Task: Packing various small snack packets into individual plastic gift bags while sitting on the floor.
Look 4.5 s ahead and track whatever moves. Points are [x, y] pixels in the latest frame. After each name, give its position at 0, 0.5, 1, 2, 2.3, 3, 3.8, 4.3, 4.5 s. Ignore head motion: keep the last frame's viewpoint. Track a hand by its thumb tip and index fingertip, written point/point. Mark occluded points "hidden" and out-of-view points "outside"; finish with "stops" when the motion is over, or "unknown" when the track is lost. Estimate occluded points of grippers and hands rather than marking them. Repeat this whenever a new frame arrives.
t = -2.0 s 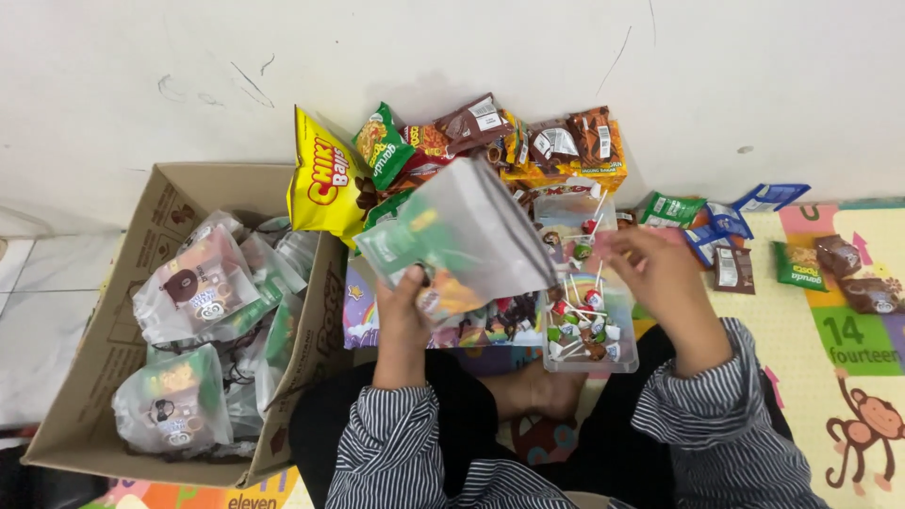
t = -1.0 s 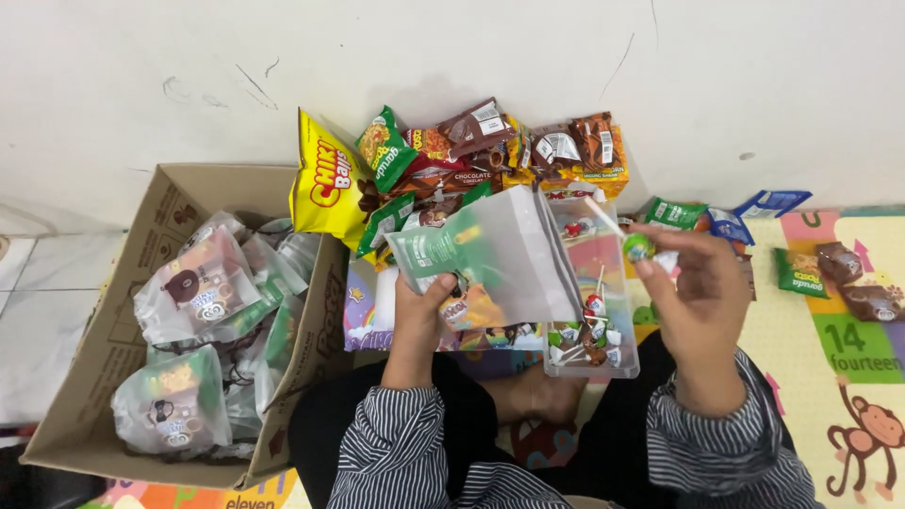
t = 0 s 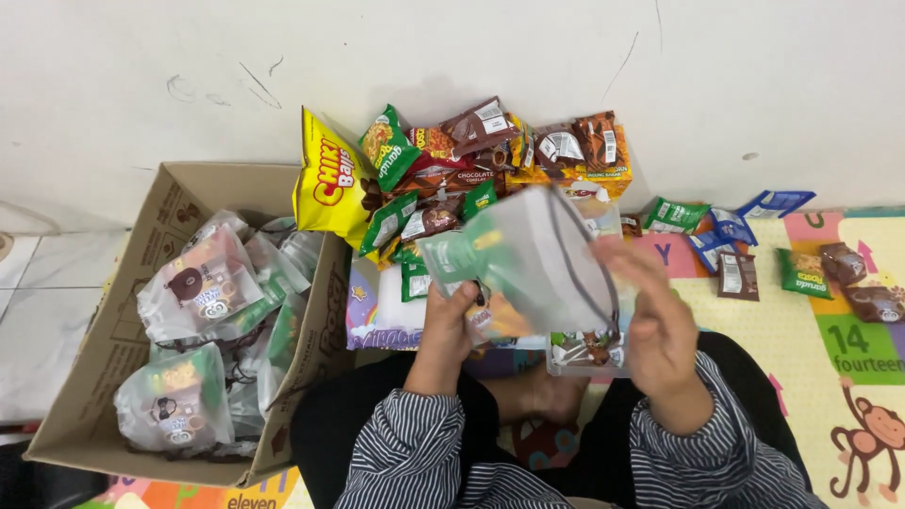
frosted gift bag with green snack: [520, 266] [593, 264] [555, 302] [574, 335] [581, 327] [580, 344] [625, 403] [594, 453] [593, 375]
left hand: [476, 282]/[471, 266] [525, 308]/[506, 260] [529, 301]/[515, 285] [487, 277]/[489, 276] [447, 274]/[450, 273] [451, 289]/[455, 285] [593, 392]/[571, 339] [547, 418]/[572, 352] [559, 373]/[539, 316]
right hand: [652, 324]/[605, 252] [618, 258]/[642, 233] [596, 261]/[600, 263] [625, 259]/[599, 260] [686, 236]/[659, 239] [569, 307]/[570, 278] [609, 348]/[613, 336] [609, 401]/[612, 414] [629, 307]/[598, 264]

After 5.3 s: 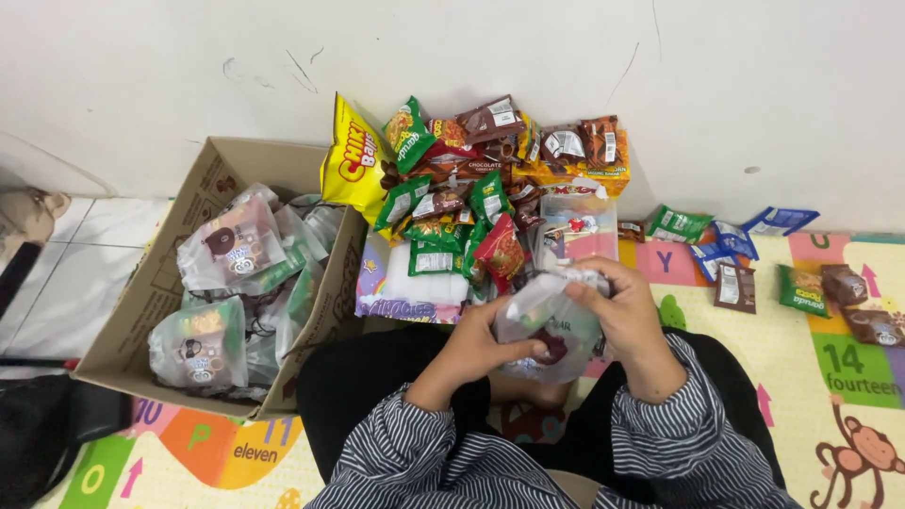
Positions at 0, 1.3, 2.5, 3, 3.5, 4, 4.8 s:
frosted gift bag with green snack: [549, 328] [220, 335] stops
frosted bear-print gift bag: hidden hidden hidden [479, 285] [520, 271] [555, 350] [527, 317]
left hand: [542, 356]/[534, 309] [277, 285]/[242, 275] [499, 262]/[425, 194] [495, 255]/[422, 195] [496, 260]/[420, 196] [539, 284]/[545, 273] [495, 293]/[489, 289]
right hand: [558, 288]/[570, 276] [576, 259]/[573, 243] [478, 294]/[477, 295] [499, 293]/[492, 292] [583, 240]/[593, 240] [605, 288]/[594, 282] [551, 344]/[581, 327]

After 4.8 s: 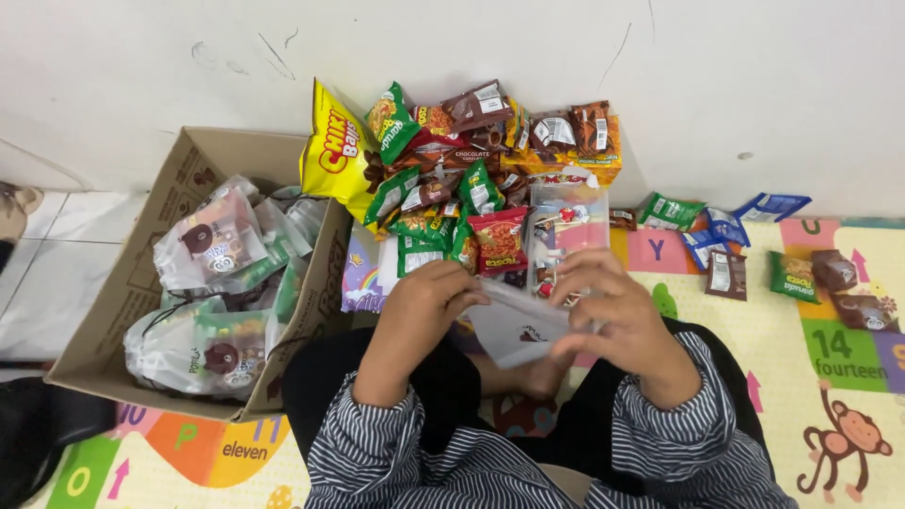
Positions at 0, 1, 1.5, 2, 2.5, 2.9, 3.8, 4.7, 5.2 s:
frosted bear-print gift bag: [520, 325] [420, 276] [446, 247] [466, 242] [479, 225] [499, 245] [531, 276] [537, 274] [535, 282]
red snack packet: [498, 240] [496, 238] [505, 268] [592, 223] [510, 284] [532, 276] [532, 279] [519, 276] [508, 283]
left hand: [486, 300]/[481, 296] [367, 287]/[376, 250] [397, 254]/[402, 208] [412, 254]/[425, 217] [462, 268]/[466, 227] [555, 332]/[580, 301] [458, 236]/[458, 238] [494, 292]/[490, 283] [497, 305]/[494, 272]
right hand: [546, 354]/[576, 334] [512, 264]/[519, 210] [502, 285]/[509, 249] [601, 240]/[652, 193] [523, 325]/[527, 286] [509, 276]/[503, 260] [555, 320]/[552, 265] [549, 303]/[538, 277] [544, 320]/[533, 275]

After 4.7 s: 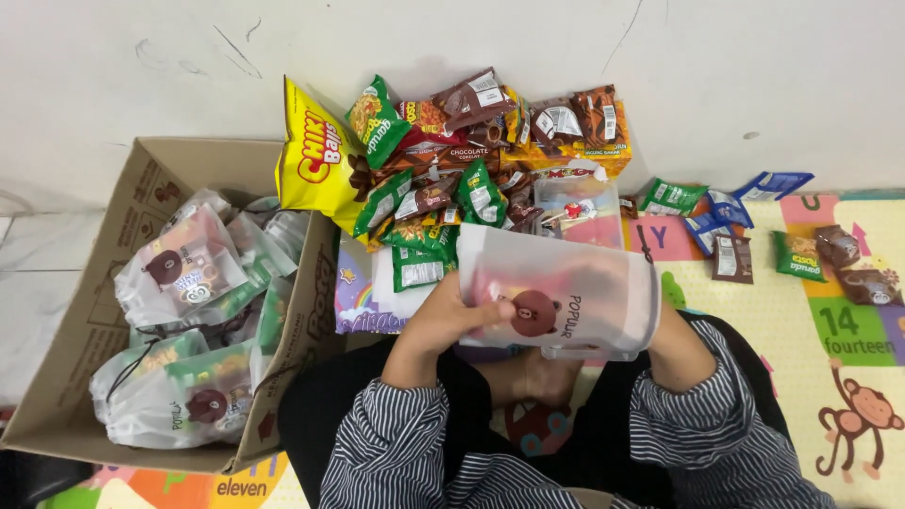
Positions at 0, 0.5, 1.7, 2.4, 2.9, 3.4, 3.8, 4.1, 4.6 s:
frosted bear-print gift bag: [556, 291] [554, 299] [399, 218] [427, 223] [448, 232] [465, 245] [496, 250] stops
red snack packet: [537, 297] [525, 305] [382, 257] [404, 254] [418, 259] [435, 260] [458, 264] stops
brown Hello Panda packet: [554, 122] [554, 122] [549, 131] [601, 137] [606, 215] [583, 243] [533, 244] [512, 242] [506, 251]
left hand: [512, 317]/[504, 304] [516, 330]/[506, 291] [353, 242]/[373, 226] [385, 250]/[388, 229] [409, 253]/[404, 233] [444, 264]/[432, 238] [476, 272]/[451, 237] [495, 281]/[447, 219] [501, 260]/[418, 196]
right hand: [570, 321]/[556, 293] [564, 339]/[550, 292] [554, 160]/[563, 118] [640, 119]/[613, 127] [604, 207]/[611, 191] [568, 252]/[587, 198] [545, 258]/[555, 235] [539, 258]/[548, 238] [541, 282]/[548, 244]

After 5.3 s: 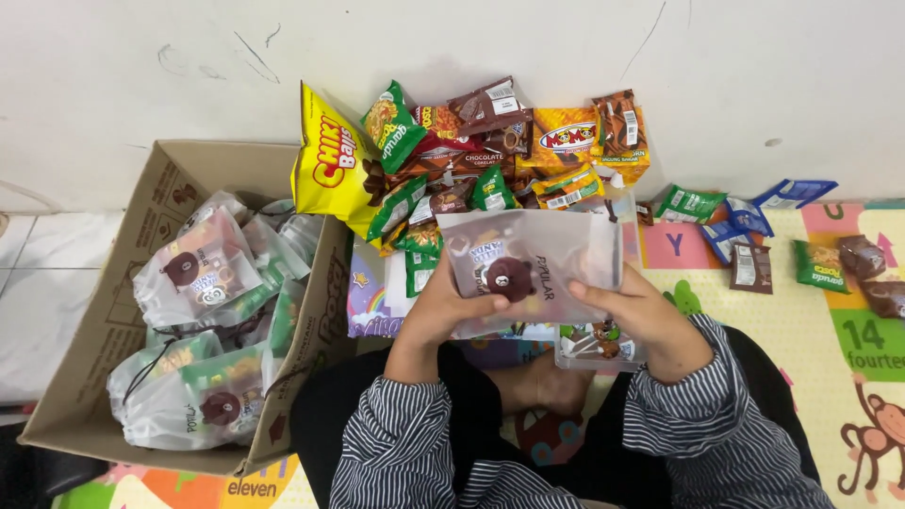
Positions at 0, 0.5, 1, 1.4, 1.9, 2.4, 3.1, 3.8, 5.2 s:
frosted bear-print gift bag: [529, 269] [532, 264] [540, 248] [591, 204] [521, 218] [459, 209] [486, 222] [516, 250] [528, 262]
red snack packet: [498, 293] [503, 294] [493, 243] [528, 213] [471, 228] [419, 210] [444, 212] [480, 233] [499, 245]
brown Hello Panda packet: [488, 254] [489, 247] [532, 309] [570, 278] [531, 276] [472, 265] [489, 268] hidden hidden
brown-orange snack packet: [619, 123] [619, 123] [619, 123] [619, 123] [619, 123] [619, 123] [646, 136] [576, 255] [536, 282]
left hand: [515, 311]/[483, 234] [512, 296]/[487, 243] [509, 285]/[518, 283] [467, 263]/[442, 224] [477, 268]/[465, 232] [414, 250]/[411, 223] [438, 243]/[433, 225] [484, 267]/[469, 249] [519, 294]/[489, 255]
right hand: [588, 290]/[568, 267] [587, 283]/[574, 273] [594, 294]/[570, 259] [574, 272]/[596, 231] [495, 318]/[526, 262] [568, 230]/[579, 194] [617, 156]/[639, 122] [606, 238]/[603, 228] [574, 298]/[560, 290]

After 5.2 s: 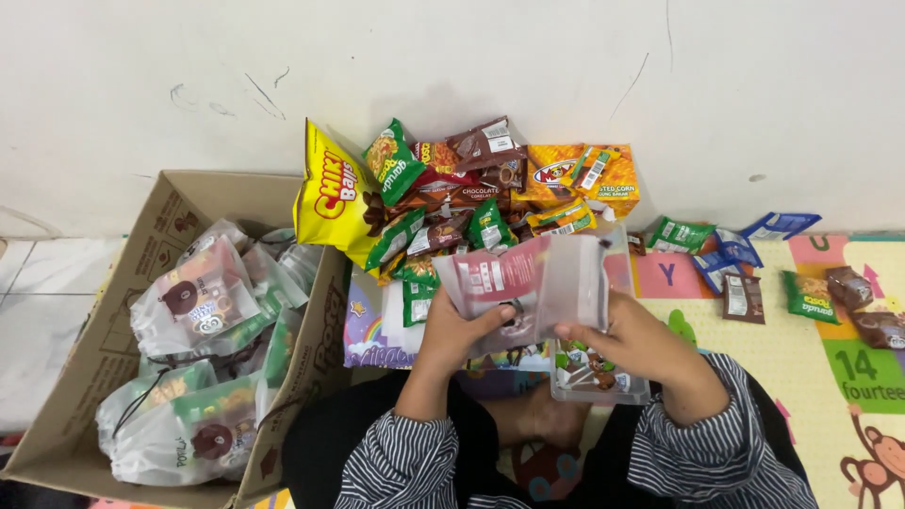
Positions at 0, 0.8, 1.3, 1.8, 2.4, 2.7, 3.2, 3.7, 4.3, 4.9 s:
frosted bear-print gift bag: [523, 290] [568, 280] [562, 292] [557, 276] [496, 254] [451, 245] [456, 277] [478, 261] [524, 285] [534, 285]
red snack packet: [495, 273] [539, 254] [535, 272] [521, 258] [448, 242] [410, 232] [421, 236] [438, 238] [485, 255] [498, 268]
left hand: [515, 322]/[485, 282] [541, 315]/[517, 277] [558, 336]/[528, 282] [551, 322]/[512, 258] [475, 295]/[454, 255] [405, 290]/[429, 261] [411, 299]/[440, 272] [434, 296]/[443, 259] [499, 322]/[476, 268] [535, 331]/[525, 294]
right hand: [568, 326]/[555, 318] [610, 319]/[594, 300] [621, 301]/[603, 303] [628, 282]/[608, 303] [647, 272]/[630, 248] [560, 346]/[554, 308] [578, 323]/[568, 301] [595, 308]/[580, 297] [612, 306]/[611, 290] [582, 303]/[579, 319]

